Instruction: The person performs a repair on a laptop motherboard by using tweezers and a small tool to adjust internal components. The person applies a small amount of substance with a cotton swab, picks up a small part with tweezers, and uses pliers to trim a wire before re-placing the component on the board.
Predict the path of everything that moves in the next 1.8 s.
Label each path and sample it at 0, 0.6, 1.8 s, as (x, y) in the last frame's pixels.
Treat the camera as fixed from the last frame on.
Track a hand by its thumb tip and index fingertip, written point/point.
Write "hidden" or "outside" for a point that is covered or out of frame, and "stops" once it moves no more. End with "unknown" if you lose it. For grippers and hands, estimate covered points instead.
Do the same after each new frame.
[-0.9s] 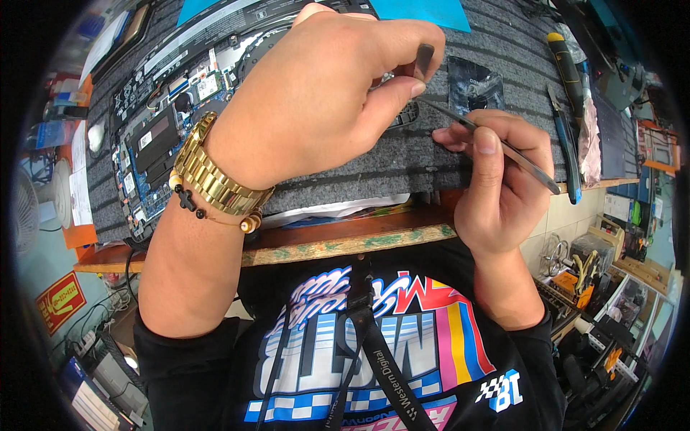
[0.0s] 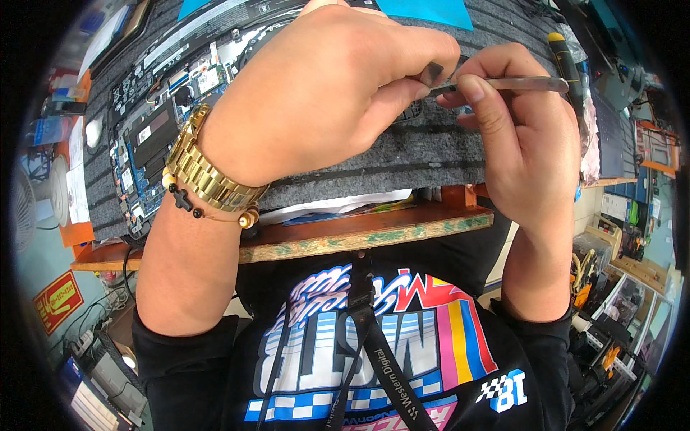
long silver tweezers: (499, 84) (502, 114) (480, 151)
small flat metal tool: (429, 75) (429, 70) (429, 45)
left hand: (425, 91)/(435, 78) (416, 88)/(419, 74) (415, 66)/(416, 60)
right hand: (469, 75)/(462, 81) (474, 102)/(471, 95) (453, 134)/(458, 122)

